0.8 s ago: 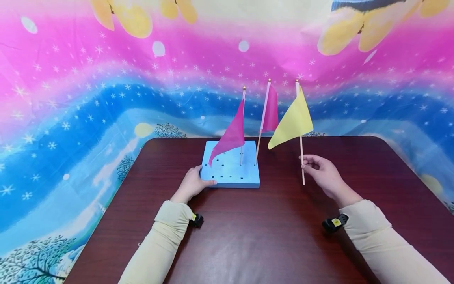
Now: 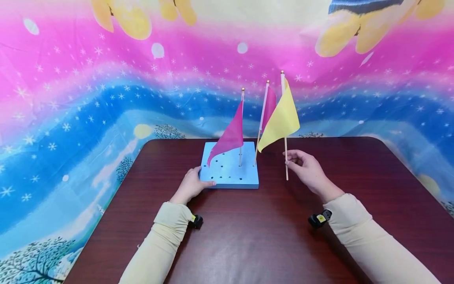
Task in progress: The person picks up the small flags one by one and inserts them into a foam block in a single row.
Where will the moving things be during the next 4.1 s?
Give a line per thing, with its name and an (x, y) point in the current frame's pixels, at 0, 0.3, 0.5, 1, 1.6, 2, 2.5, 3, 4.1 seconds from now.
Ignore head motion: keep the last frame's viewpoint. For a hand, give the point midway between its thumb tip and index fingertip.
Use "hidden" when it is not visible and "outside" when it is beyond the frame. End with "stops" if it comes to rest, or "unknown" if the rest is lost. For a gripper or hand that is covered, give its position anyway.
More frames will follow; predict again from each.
small yellow triangular flag: (284, 123) (274, 122) (268, 122) (254, 125) (244, 127) (234, 121) (231, 120) (226, 121) (227, 120)
right hand: (287, 158) (278, 157) (273, 158) (260, 160) (246, 162) (235, 163) (231, 160) (224, 156) (223, 152)

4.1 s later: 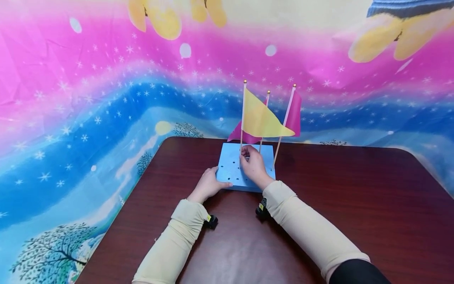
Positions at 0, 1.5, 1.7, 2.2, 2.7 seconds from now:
right hand: (242, 154) (243, 159) (245, 161) (254, 166) unknown

